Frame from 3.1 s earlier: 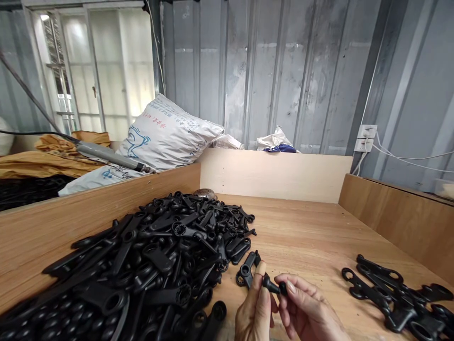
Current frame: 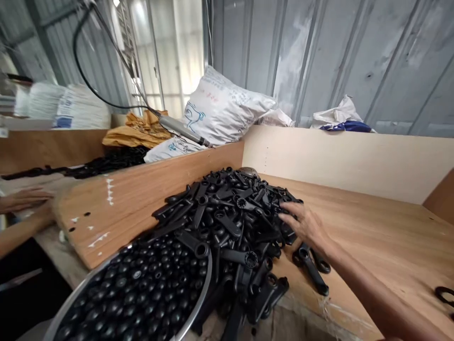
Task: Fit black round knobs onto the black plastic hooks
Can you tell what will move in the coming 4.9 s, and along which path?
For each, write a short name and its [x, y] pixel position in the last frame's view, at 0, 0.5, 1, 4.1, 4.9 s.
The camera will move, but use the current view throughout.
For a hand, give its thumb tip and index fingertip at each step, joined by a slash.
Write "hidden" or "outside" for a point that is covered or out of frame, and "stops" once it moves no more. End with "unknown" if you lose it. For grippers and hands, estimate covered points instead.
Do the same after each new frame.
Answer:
large pile of black plastic hooks: [231, 227] [231, 227] [231, 227] [236, 224] [254, 230]
right hand: [282, 214]/[278, 207] [285, 222]/[285, 215] [362, 279]/[350, 277] [242, 175]/[243, 176] [286, 195]/[288, 198]

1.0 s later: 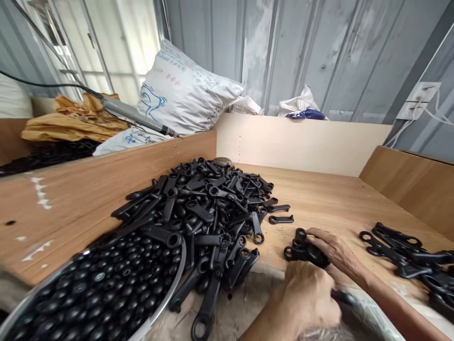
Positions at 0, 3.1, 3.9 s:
large pile of black plastic hooks: [206, 208] [212, 213] [228, 215]
left hand: [335, 311]/[334, 302] [191, 191]/[183, 167] [253, 200]/[251, 180]
right hand: [312, 236]/[305, 237] [215, 165]/[216, 165] [257, 179]/[259, 182]

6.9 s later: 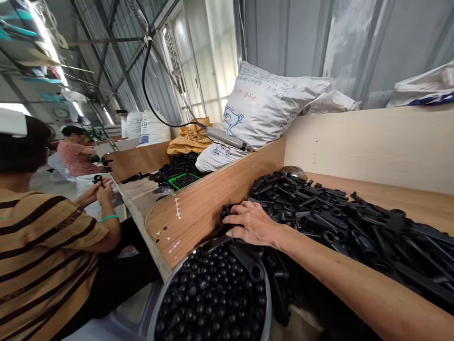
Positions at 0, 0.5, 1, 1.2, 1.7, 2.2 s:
large pile of black plastic hooks: [333, 232] [312, 228] [360, 271] [375, 286] [367, 273] [376, 271]
right hand: [229, 235]/[225, 227] [261, 224]/[252, 220] [346, 242]/[344, 248] [378, 253]/[380, 262] [245, 277]/[239, 247] [286, 254]/[277, 250]

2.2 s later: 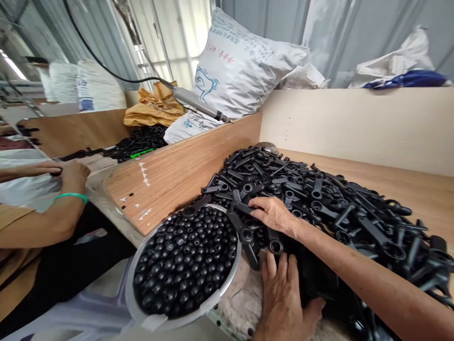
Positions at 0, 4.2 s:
left hand: [327, 304]/[294, 258] [287, 300]/[281, 274]
right hand: [256, 210]/[249, 208] [263, 229]/[262, 208]

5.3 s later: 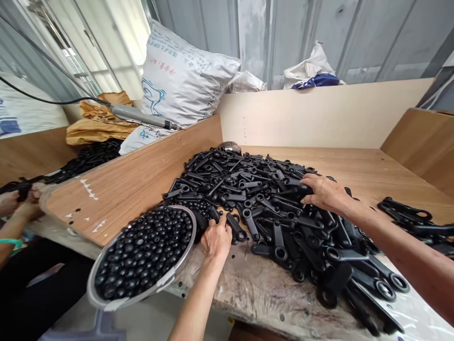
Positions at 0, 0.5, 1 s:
left hand: [224, 223]/[222, 217] [274, 261]/[282, 242] [236, 257]/[239, 246]
right hand: [305, 196]/[299, 187] [239, 226]/[239, 219] [253, 238]/[248, 236]

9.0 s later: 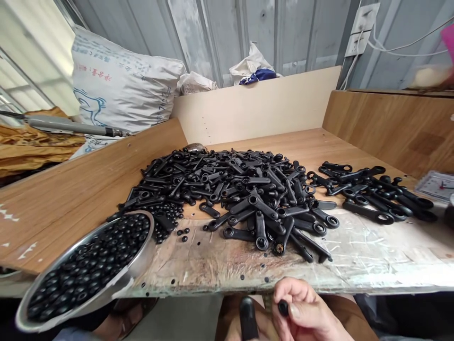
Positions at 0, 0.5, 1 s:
small black round knob: [283, 308] [254, 292] [243, 293]
right hand: [288, 307]/[275, 301] [258, 283]/[246, 288] [246, 282]/[238, 291]

